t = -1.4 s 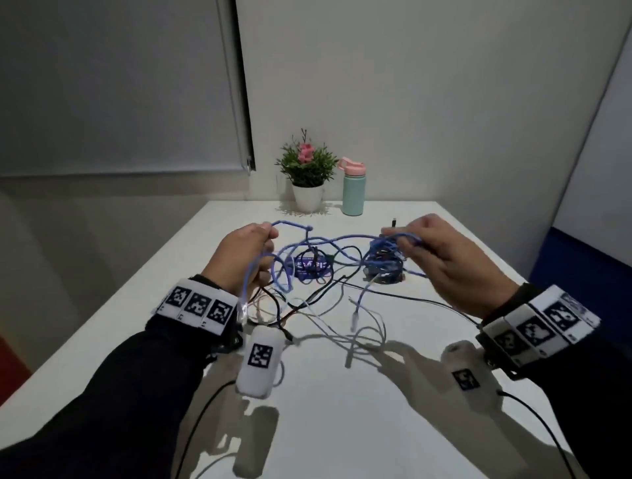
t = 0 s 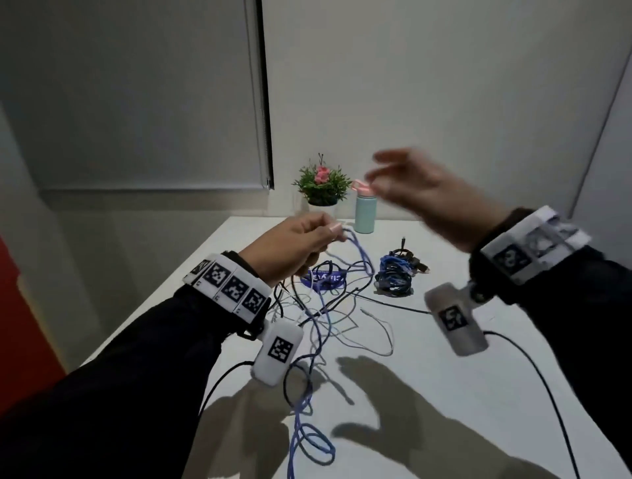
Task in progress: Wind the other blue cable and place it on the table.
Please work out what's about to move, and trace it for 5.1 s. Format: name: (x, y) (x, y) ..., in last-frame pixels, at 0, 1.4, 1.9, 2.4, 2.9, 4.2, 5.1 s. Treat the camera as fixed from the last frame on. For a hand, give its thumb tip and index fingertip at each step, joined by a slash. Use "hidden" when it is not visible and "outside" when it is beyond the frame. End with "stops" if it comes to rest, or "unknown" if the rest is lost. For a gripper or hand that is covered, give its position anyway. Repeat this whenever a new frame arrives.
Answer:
blue network cable: (321, 331) (379, 185) (348, 226) (331, 225) (364, 229) (339, 198) (295, 194)
left hand: (336, 224)/(339, 239) (338, 234)/(314, 256) (314, 207)/(330, 204) (326, 191)/(354, 190) (355, 233)/(358, 262) (282, 184)/(289, 203) (275, 168)/(278, 188)
right hand: (368, 186)/(368, 168) (398, 185)/(391, 192) (356, 226)/(358, 239) (335, 234)/(334, 246) (366, 229)/(362, 228) (381, 208)/(357, 207) (350, 243)/(346, 242)

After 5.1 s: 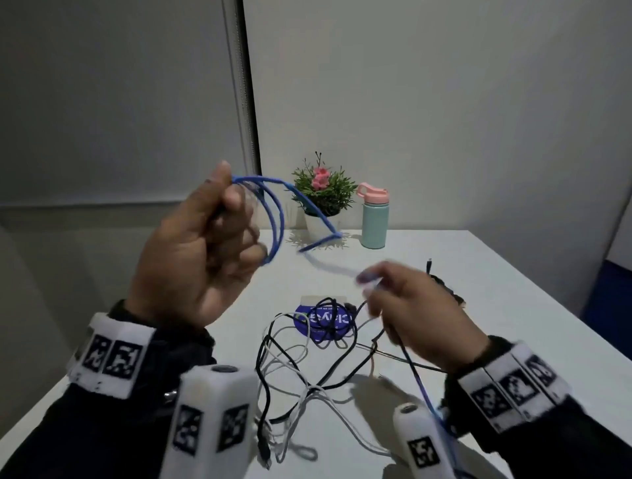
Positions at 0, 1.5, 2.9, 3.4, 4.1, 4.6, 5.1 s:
blue network cable: (275, 212) (326, 269) (355, 297) (344, 302) (340, 305) (297, 259) (247, 235)
left hand: (230, 170)/(236, 207) (325, 261)/(345, 271) (344, 301)/(386, 269) (333, 267)/(370, 220) (334, 266)/(351, 230) (271, 225)/(286, 200) (207, 207)/(208, 195)
right hand: (366, 285)/(359, 283) (369, 272)/(355, 285) (362, 290)/(339, 271) (363, 289)/(350, 287) (377, 276)/(374, 282) (374, 295)/(377, 308) (433, 229)/(426, 242)

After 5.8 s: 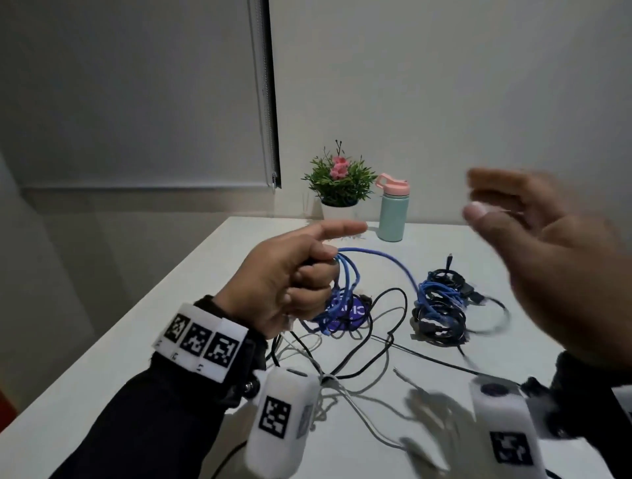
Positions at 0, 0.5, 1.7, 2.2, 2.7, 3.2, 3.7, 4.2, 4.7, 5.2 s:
blue network cable: (341, 286) (380, 312) (384, 290) (375, 269) (365, 285) (356, 279) (350, 277) (380, 301) (362, 282) (356, 272)
left hand: (327, 255)/(364, 230) (380, 253)/(403, 233) (377, 269)/(383, 278) (363, 253)/(365, 271) (361, 245)/(352, 266) (347, 241)/(341, 261) (347, 244)/(338, 257) (373, 303)/(374, 287) (364, 265)/(362, 279) (357, 261)/(359, 270)
right hand: (478, 206)/(473, 168) (390, 254)/(366, 261) (386, 281)/(384, 294) (367, 287)/(361, 276) (390, 273)/(395, 301) (418, 275)/(410, 291) (432, 254)/(422, 278) (438, 243)/(436, 251) (392, 280)/(385, 269) (375, 282)/(358, 267)

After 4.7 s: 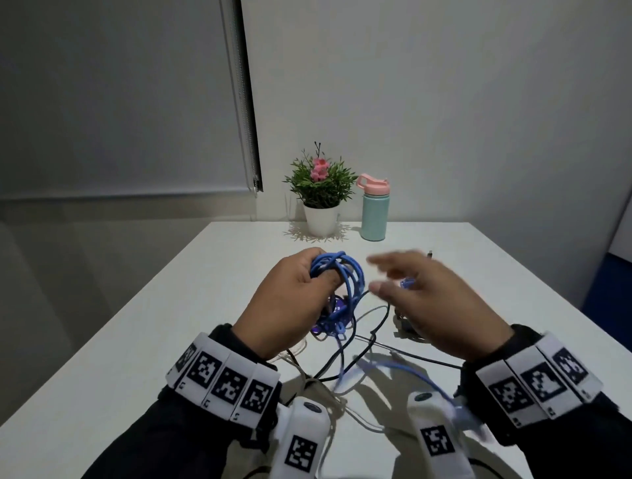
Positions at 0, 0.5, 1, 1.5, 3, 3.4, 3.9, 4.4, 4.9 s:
blue network cable: (341, 284) (334, 274) (361, 294) (348, 279) (335, 275) (350, 281) (329, 264) (341, 267) (350, 260)
left hand: (341, 267)/(340, 281) (335, 264)/(337, 272) (349, 257)/(357, 286) (343, 253)/(340, 272) (335, 281)/(322, 265) (358, 280)/(365, 265) (336, 253)/(343, 248) (341, 275)/(356, 259) (339, 293)/(344, 254)
right hand: (370, 280)/(364, 270) (351, 284)/(336, 269) (381, 270)/(391, 284) (367, 263)/(368, 294) (395, 247)/(390, 268) (354, 287)/(354, 302) (350, 280)/(343, 283) (369, 277)/(358, 271) (355, 280)/(345, 279)

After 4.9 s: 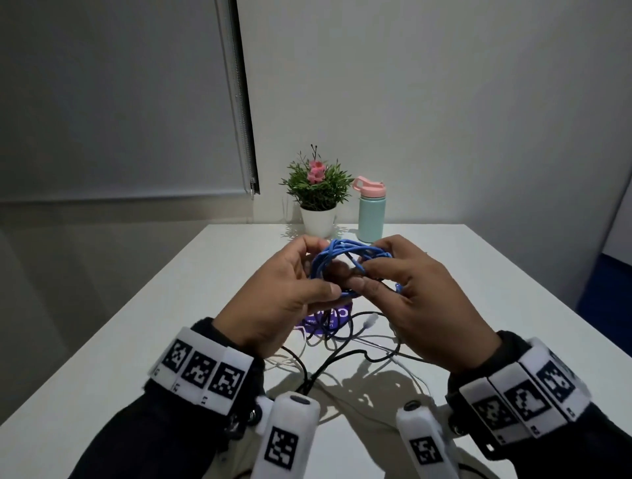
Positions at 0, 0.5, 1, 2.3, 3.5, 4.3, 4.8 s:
blue network cable: (346, 262) (334, 276) (340, 261) (359, 312) (331, 289) (356, 293) (350, 273)
left hand: (336, 294)/(340, 256) (338, 251)/(333, 278) (342, 249)/(328, 264) (371, 306)/(372, 301) (337, 251)/(326, 286) (336, 266)/(325, 290) (317, 229)/(331, 270)
right hand: (351, 281)/(341, 281) (338, 287)/(345, 304) (345, 276)/(355, 302) (356, 308)/(351, 320) (341, 297)/(343, 307) (378, 259)/(369, 260) (352, 294)/(347, 298)

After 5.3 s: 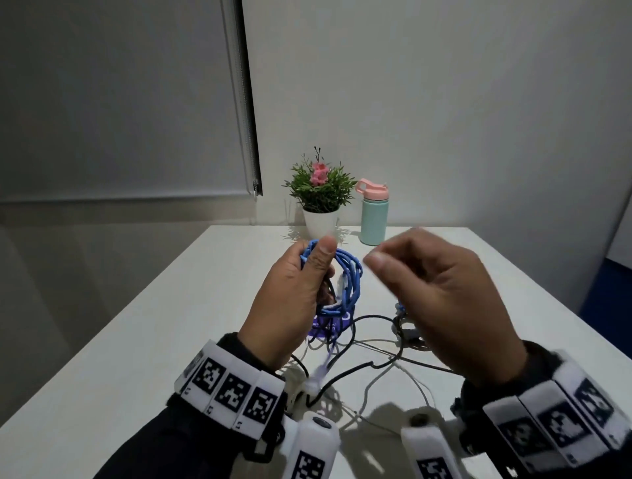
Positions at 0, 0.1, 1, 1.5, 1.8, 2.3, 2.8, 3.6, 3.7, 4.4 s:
blue network cable: (338, 278) (340, 278) (350, 299) (344, 292) (362, 294) (353, 292) (347, 280) (337, 283) (337, 279) (346, 275)
left hand: (329, 234)/(333, 264) (340, 244)/(347, 264) (353, 265)/(346, 289) (341, 254)/(342, 279) (349, 253)/(368, 268) (349, 253)/(352, 275) (347, 266)/(356, 269) (339, 262)/(341, 263) (334, 256)/(337, 260) (339, 257)/(345, 247)
right hand: (373, 257)/(369, 262) (344, 288)/(341, 284) (368, 263)/(379, 303) (406, 231)/(395, 258) (369, 271)/(364, 296) (382, 252)/(382, 253) (350, 288)/(344, 276) (366, 271)/(361, 292) (368, 272)/(360, 287) (354, 285)/(353, 263)

